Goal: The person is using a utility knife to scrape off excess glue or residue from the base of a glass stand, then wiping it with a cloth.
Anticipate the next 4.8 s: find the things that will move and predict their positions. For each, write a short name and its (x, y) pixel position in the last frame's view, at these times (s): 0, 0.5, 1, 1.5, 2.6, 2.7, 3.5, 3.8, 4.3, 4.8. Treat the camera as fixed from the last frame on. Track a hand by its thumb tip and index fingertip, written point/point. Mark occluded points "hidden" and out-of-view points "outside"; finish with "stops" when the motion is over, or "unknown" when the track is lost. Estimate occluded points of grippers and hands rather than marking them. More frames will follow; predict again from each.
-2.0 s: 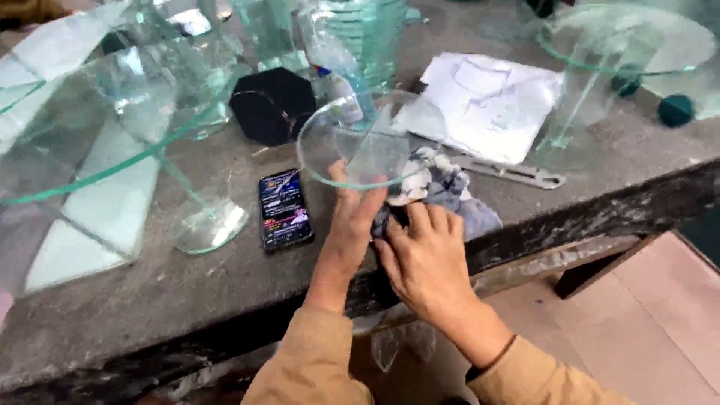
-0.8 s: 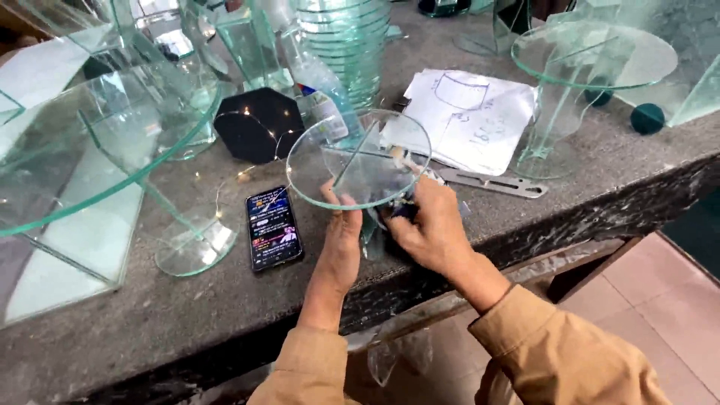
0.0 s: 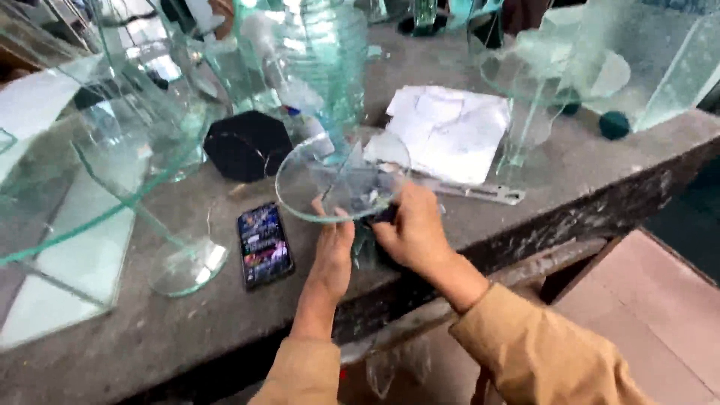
gray patterned cloth: (382, 197) (403, 222) (417, 212) (399, 239) (413, 207) (406, 214) (395, 233) (400, 228) (418, 207) (396, 231)
left hand: (334, 210)/(312, 198) (337, 235)/(312, 202) (370, 260)/(328, 222) (348, 224)/(344, 211) (336, 213)/(343, 217) (342, 216)/(343, 211) (374, 207)/(336, 182) (379, 212)/(347, 197) (379, 211)/(350, 198) (366, 201)/(336, 188)
right hand: (376, 213)/(380, 206) (419, 252)/(412, 229) (417, 218)/(414, 214) (415, 263)/(408, 246) (413, 207)/(407, 205) (402, 218)/(398, 213) (401, 234)/(396, 229) (402, 229)/(396, 226) (402, 217)/(401, 212) (418, 234)/(390, 217)

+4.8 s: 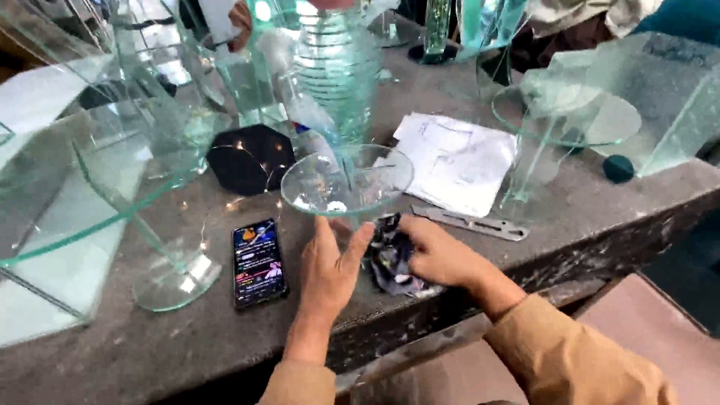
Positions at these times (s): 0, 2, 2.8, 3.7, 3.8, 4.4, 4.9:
small round-topped glass stand: (350, 206) (342, 208) (348, 203) (350, 222) stops
gray patterned cloth: (394, 256) (394, 210) (382, 240) (418, 246) (410, 260) (386, 270) (439, 245)
left hand: (368, 225)/(337, 207) (369, 221)/(351, 229) (367, 228)/(343, 231) (368, 299)/(336, 267) (370, 307)/(339, 273) (365, 203)/(303, 143) (385, 199)/(349, 146)
right hand: (417, 262)/(388, 241) (394, 210)/(389, 208) (383, 211)/(378, 222) (424, 249)/(416, 223) (407, 269)/(401, 241) (389, 304)/(401, 279) (451, 268)/(433, 226)

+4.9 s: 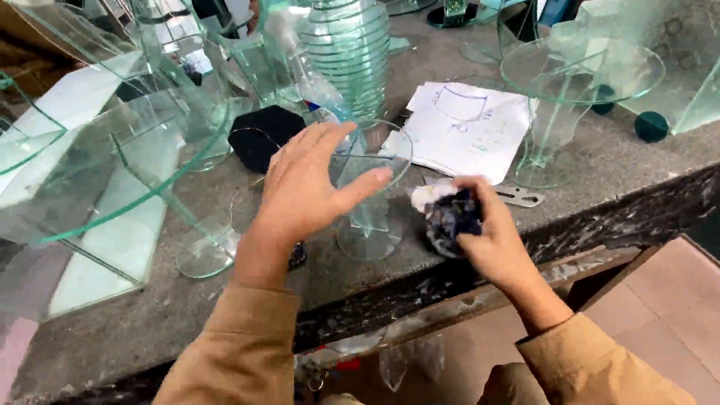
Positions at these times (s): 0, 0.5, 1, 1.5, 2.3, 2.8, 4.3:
gray patterned cloth: (450, 216) (400, 231) (436, 211) (398, 243) (384, 229) (381, 224) (423, 207)
left hand: (387, 173)/(355, 123) (406, 145)/(345, 108) (413, 124)/(347, 107) (402, 155)/(379, 117) (391, 123)/(378, 115) (374, 110)/(376, 114) (391, 140)/(371, 120)
right hand: (463, 238)/(443, 197) (402, 252)/(401, 227) (447, 238)/(428, 179) (413, 266)/(384, 234) (394, 263)/(385, 240) (393, 257)/(368, 226) (418, 191)/(413, 200)

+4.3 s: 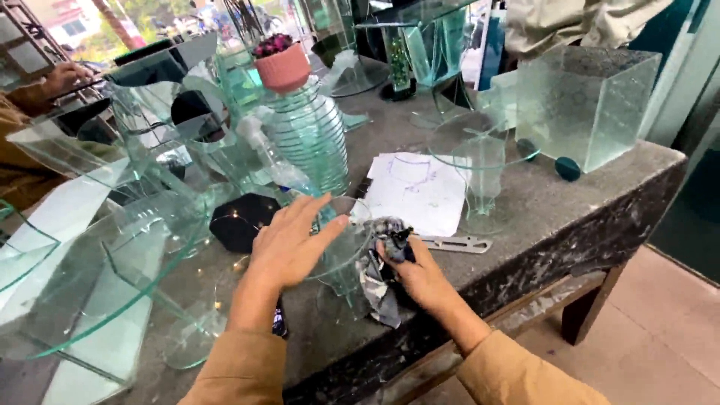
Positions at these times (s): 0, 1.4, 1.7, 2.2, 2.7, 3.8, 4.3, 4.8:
small round-topped glass stand: (334, 261) (353, 313) (344, 315) (337, 330) (344, 322) (365, 327) (364, 317) (364, 308)
gray patterned cloth: (382, 268) (425, 314) (456, 365) (373, 216) (382, 231) stops
left hand: (344, 217)/(329, 199) (304, 294)/(330, 319) (286, 306)/(318, 321) (278, 325)/(314, 337) (277, 322)/(309, 333) (306, 326)/(327, 347) unknown
right hand: (380, 251)/(378, 260) (413, 287)/(416, 302) (443, 352)/(451, 345) (382, 224)/(395, 203) (428, 300)/(402, 296) (411, 327)/(401, 332) unknown

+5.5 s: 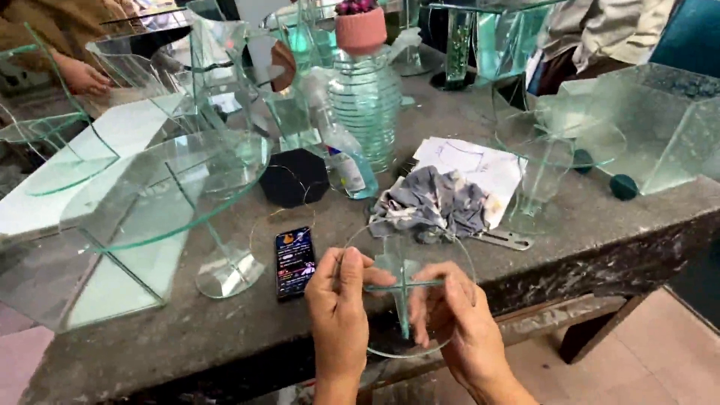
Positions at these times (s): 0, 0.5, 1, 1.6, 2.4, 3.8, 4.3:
left hand: (351, 253)/(373, 268) (347, 251)/(369, 273) (345, 249)/(365, 274) (343, 248)/(362, 271) (345, 250)/(365, 271) (346, 262)/(366, 288) (349, 270)/(366, 297)
right hand: (445, 273)/(415, 282) (442, 269)/(413, 279) (440, 270)/(414, 281) (425, 291)/(406, 279) (430, 289)/(415, 282) (467, 271)/(403, 290) (488, 254)/(441, 274)

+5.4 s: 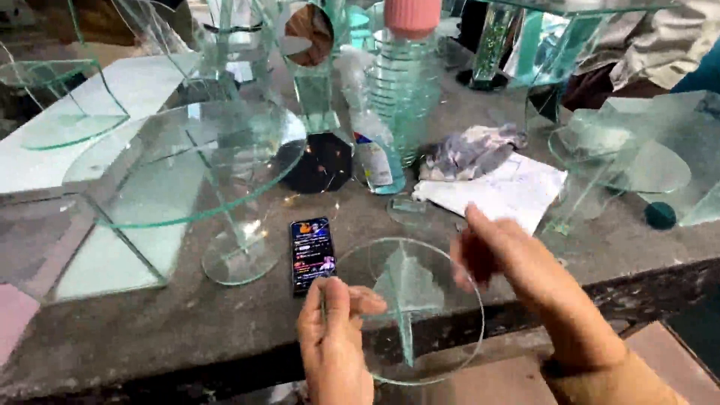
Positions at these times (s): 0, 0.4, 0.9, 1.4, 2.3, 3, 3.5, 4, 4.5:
small round-topped glass stand: (403, 297) (441, 291) (444, 231) (422, 239) (428, 244) (430, 242) (429, 235) (430, 231) (426, 241)
silver utility knife: (535, 253) (535, 253) (535, 253) (535, 253) (491, 243) (488, 291) (472, 290) (470, 284) (471, 283)
left hand: (329, 282)/(358, 303) (410, 309)/(435, 320) (392, 288)/(407, 255) (439, 256)/(419, 236) (414, 226)/(403, 209) (418, 225)/(418, 202) (448, 243)/(416, 210) (447, 246)/(406, 204) (445, 245)/(431, 235)
right hand: (469, 207)/(451, 268) (447, 293)/(434, 295) (448, 232)/(449, 240) (461, 242)/(456, 227) (497, 259)/(506, 248) (506, 310)/(495, 284) (493, 298)/(479, 277) (482, 290)/(495, 285) (478, 291)/(491, 284)

